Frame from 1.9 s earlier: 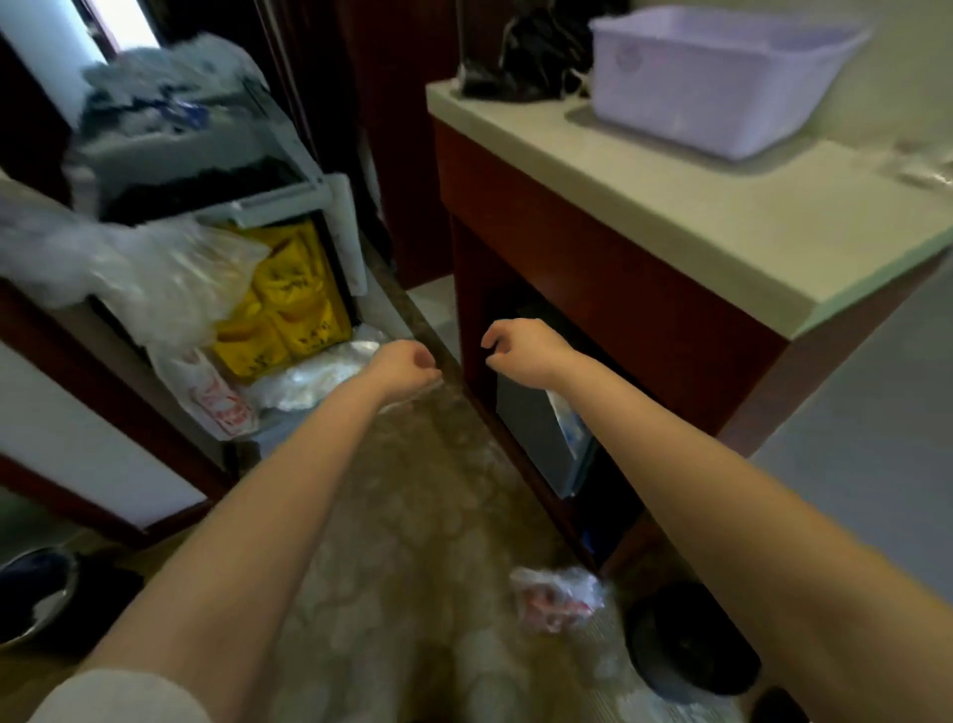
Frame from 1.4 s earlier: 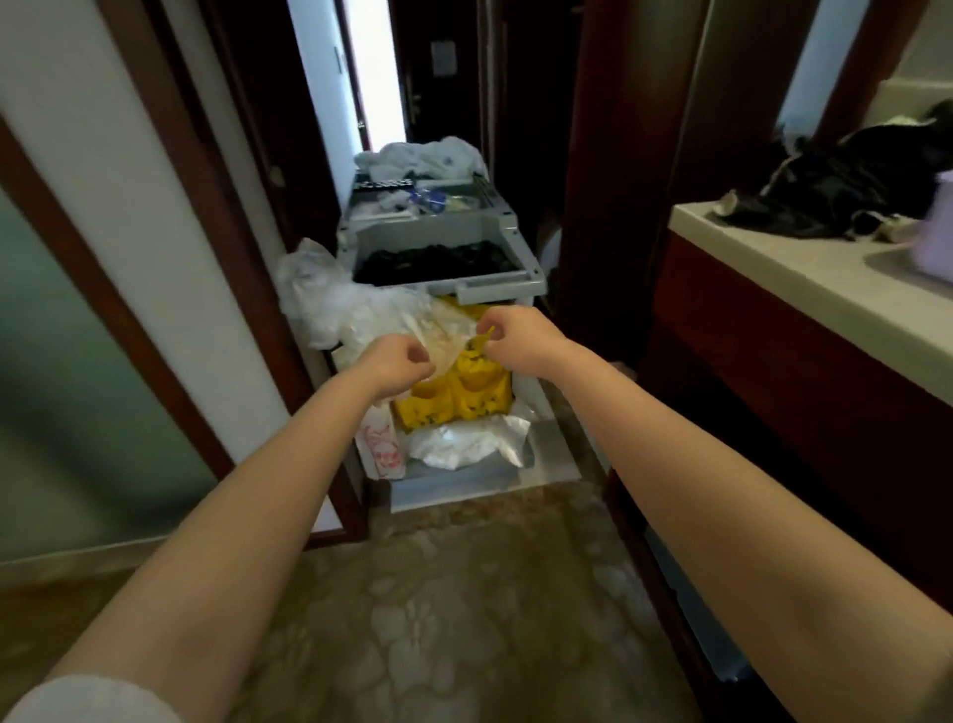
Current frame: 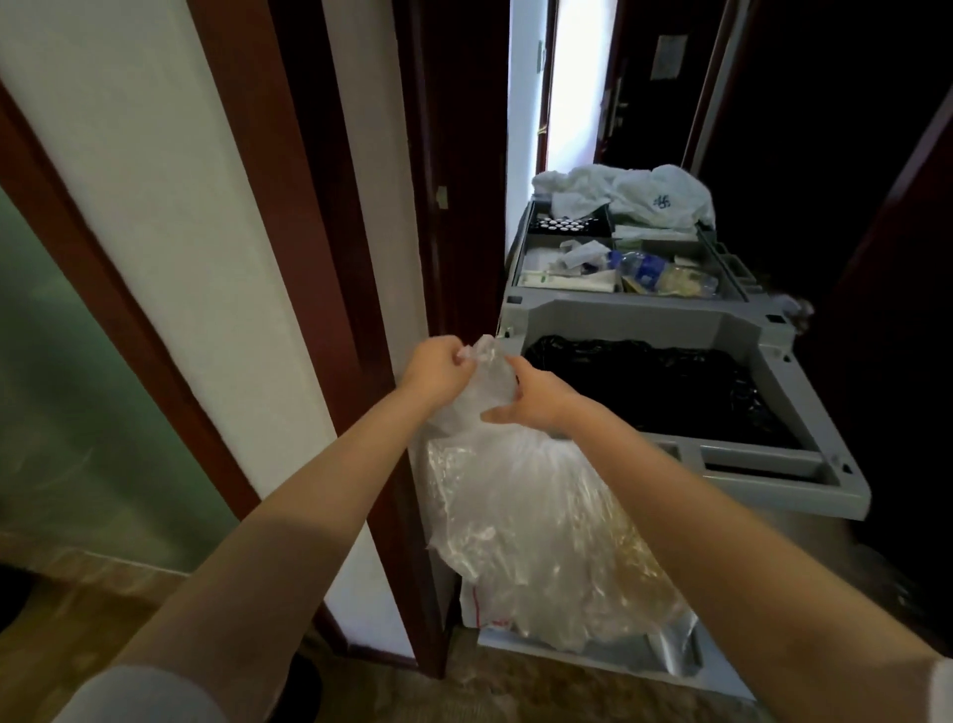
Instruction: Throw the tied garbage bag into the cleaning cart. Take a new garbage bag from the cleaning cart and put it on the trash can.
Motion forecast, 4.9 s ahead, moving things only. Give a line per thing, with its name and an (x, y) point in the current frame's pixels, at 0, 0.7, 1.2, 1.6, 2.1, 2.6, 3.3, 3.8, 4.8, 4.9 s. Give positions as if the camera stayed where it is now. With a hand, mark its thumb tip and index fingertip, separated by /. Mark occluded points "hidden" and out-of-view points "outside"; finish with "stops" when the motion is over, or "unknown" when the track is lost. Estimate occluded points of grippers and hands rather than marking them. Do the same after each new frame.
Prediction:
clear plastic garbage bag: hidden hidden hidden (505, 416) (619, 365) (745, 387) outside hidden hidden hidden
left hand: (465, 351)/(461, 371) (510, 372)/(460, 345) (462, 367)/(452, 382) (543, 367)/(522, 374) (652, 338)/(633, 337) (767, 353)/(749, 355) outside unknown
right hand: (480, 415)/(500, 355) (531, 337)/(530, 352) (529, 460)/(513, 431) (549, 387)/(557, 393) (663, 343)/(656, 339) (774, 419)/(782, 423) outside unknown

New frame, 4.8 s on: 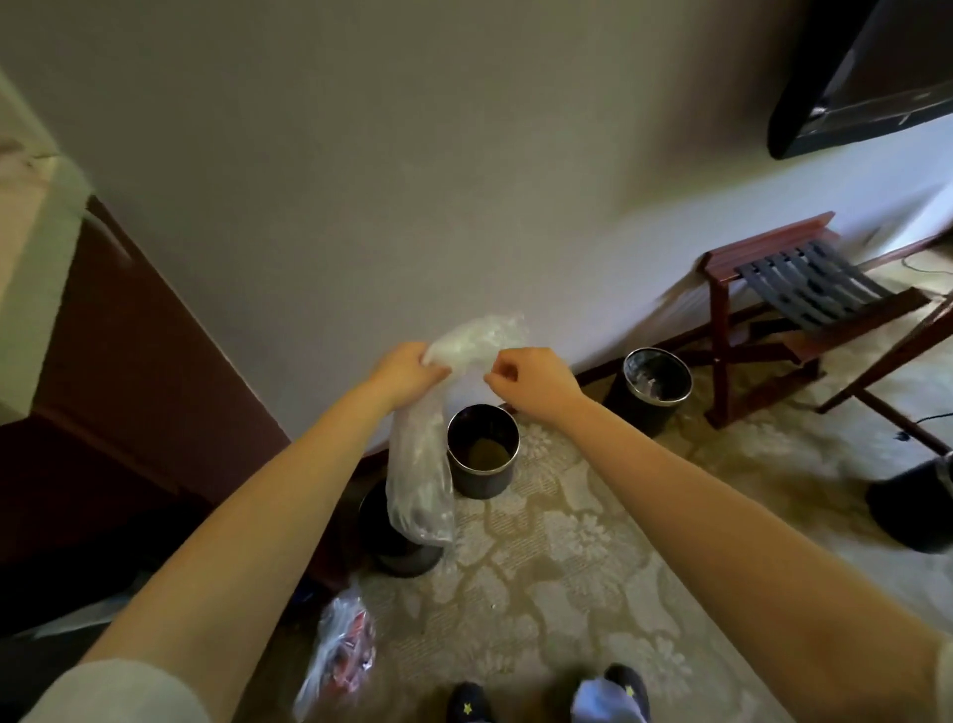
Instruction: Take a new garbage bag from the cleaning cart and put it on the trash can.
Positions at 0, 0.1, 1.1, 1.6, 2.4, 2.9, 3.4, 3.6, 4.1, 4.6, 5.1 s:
clear plastic garbage bag: (426, 410) (432, 379) (400, 434) (386, 484) (397, 486) (396, 489) (399, 493) (401, 496) (413, 501) (401, 494) (413, 500)
left hand: (449, 367)/(438, 374) (443, 353)/(427, 361) (385, 461)/(378, 465) (369, 504)/(371, 507) (386, 515)/(385, 518) (377, 503)/(374, 504) (368, 505)/(374, 515) (366, 509)/(374, 517) (389, 501)/(387, 513) (369, 502)/(355, 513) (387, 488)/(389, 499)
right hand: (489, 374)/(498, 384) (473, 366)/(487, 382) (395, 431)/(403, 429) (385, 482)/(390, 484) (418, 481)/(420, 475) (420, 472)/(425, 470) (425, 468)/(428, 470) (422, 473)/(429, 452) (408, 487)/(389, 459) (415, 470)/(416, 465) (408, 486)/(415, 488)

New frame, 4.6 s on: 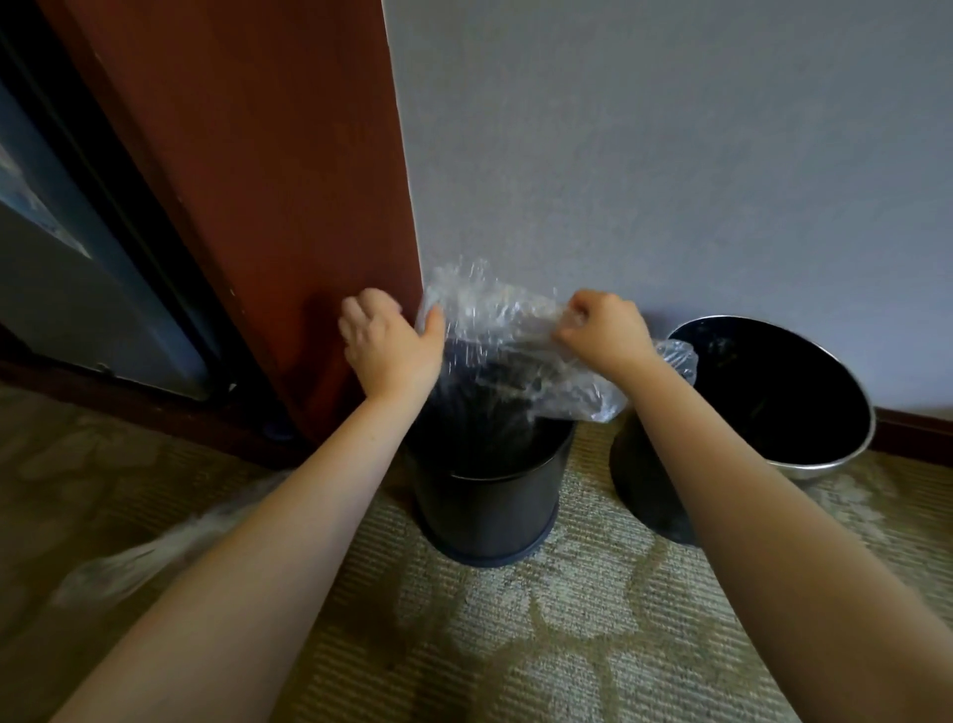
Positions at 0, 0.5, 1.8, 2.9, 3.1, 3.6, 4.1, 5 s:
clear plastic garbage bag: (506, 350) (521, 372) (482, 345) (474, 369) (481, 397) (486, 411) (484, 399) (492, 406)
left hand: (434, 305)/(398, 311) (487, 317)/(476, 332) (438, 351)/(428, 374) (451, 467)/(454, 467) (447, 504)/(442, 500) (461, 511)/(459, 445) (463, 382)/(456, 342) (458, 363)/(438, 351)
right hand: (564, 328)/(572, 325) (529, 318)/(541, 347) (507, 411)/(509, 350) (543, 454)/(538, 443) (552, 504)/(547, 501) (536, 488)/(520, 441) (519, 400)/(523, 336) (519, 376)/(535, 354)

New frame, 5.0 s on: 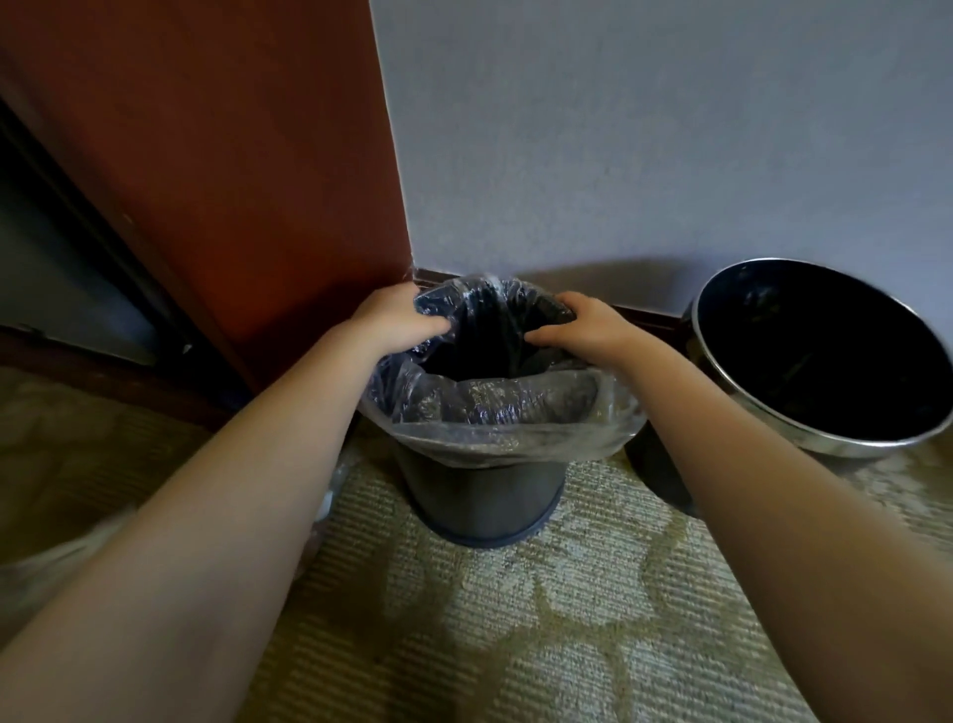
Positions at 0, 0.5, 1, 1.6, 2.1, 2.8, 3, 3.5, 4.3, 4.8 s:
clear plastic garbage bag: (491, 370) (484, 394) (488, 394) (484, 384) (484, 381) (486, 390) (487, 391) (474, 408) (482, 394) (488, 381)
left hand: (450, 319)/(425, 305) (414, 356)/(377, 337) (472, 477)/(449, 463) (459, 425)/(449, 414) (445, 405)/(423, 410) (451, 289)/(442, 254) (438, 307)/(425, 296) (369, 283)/(355, 314) (399, 352)/(359, 309) (597, 423)/(575, 422)
right hand: (524, 334)/(542, 307) (538, 356)/(582, 318) (537, 464)/(542, 435) (524, 457)/(506, 400) (507, 396)/(544, 414) (507, 315)/(509, 258) (511, 341)/(519, 267) (432, 345)/(449, 344) (451, 409)/(466, 422) (570, 346)/(575, 341)

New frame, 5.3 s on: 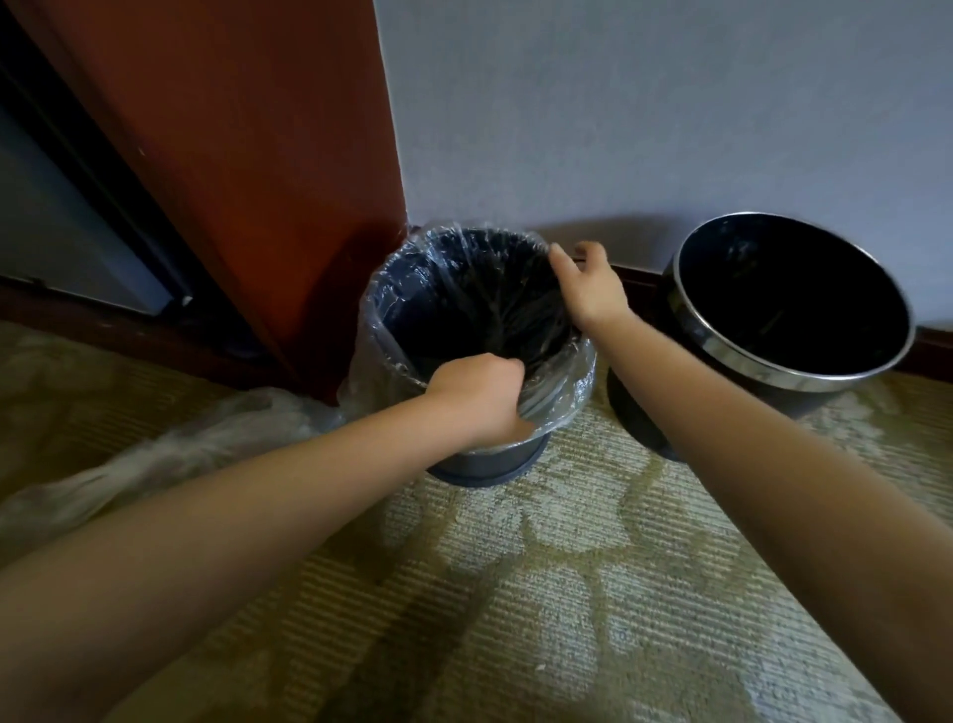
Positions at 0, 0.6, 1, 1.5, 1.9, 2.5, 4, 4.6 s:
clear plastic garbage bag: (474, 325) (469, 331) (473, 296) stops
black trash can shell with chrome rim: (774, 321) (774, 321) (774, 321) (774, 321) (773, 338) (771, 338) (488, 159) (474, 318)
left hand: (532, 416)/(507, 399) (534, 417)/(499, 398) (627, 257)/(588, 268) (730, 245)/(701, 226) (700, 306)/(666, 245) (676, 340)/(654, 261) (312, 19)/outside (368, 282)/(338, 195)
right hand: (548, 250)/(573, 246) (544, 450)/(544, 399) (618, 396)/(613, 395) (916, 298)/(899, 282) (879, 336)/(925, 309) (901, 377)/outside outside/(717, 16) (594, 268)/(609, 213)

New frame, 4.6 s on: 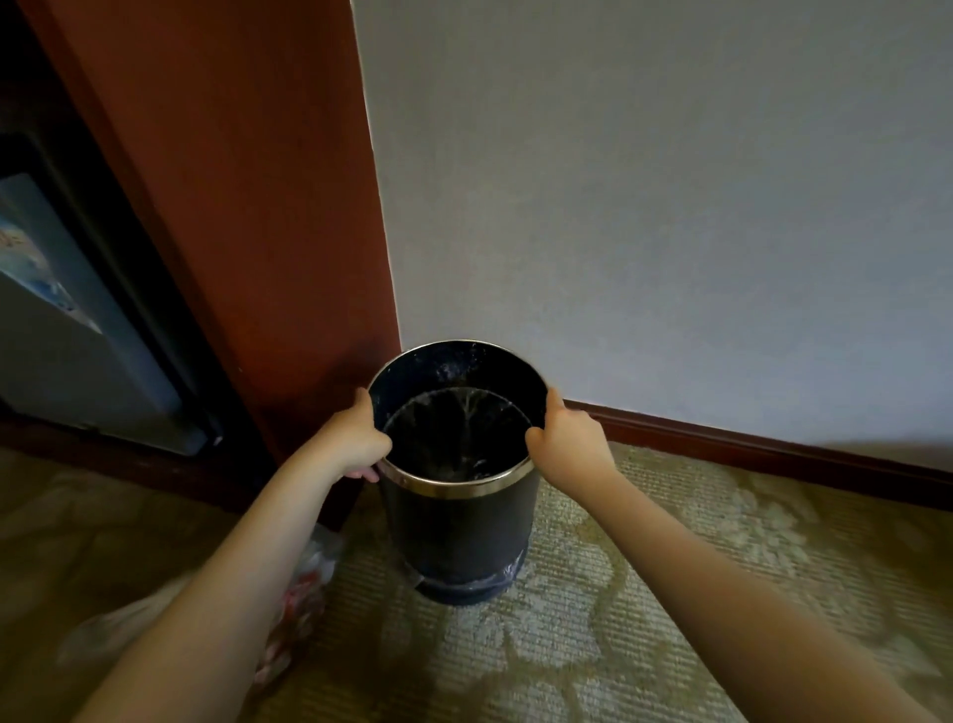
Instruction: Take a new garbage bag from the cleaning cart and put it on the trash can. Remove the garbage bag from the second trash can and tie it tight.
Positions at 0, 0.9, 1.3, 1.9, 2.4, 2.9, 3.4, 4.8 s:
black trash can shell with chrome rim: (457, 459) (461, 485) (457, 481) (457, 481) (457, 481) (457, 481) (457, 481) hidden
tied clear bag with red trash: (290, 611) (290, 611) (290, 611) (290, 611) (290, 611) (290, 611) (290, 611) (58, 586)
left hand: (382, 442)/(361, 379) (424, 419)/(401, 392) (424, 232)/(418, 251) unknown
right hand: (539, 430)/(549, 388) (525, 414)/(529, 412) (543, 218)/(536, 237) unknown

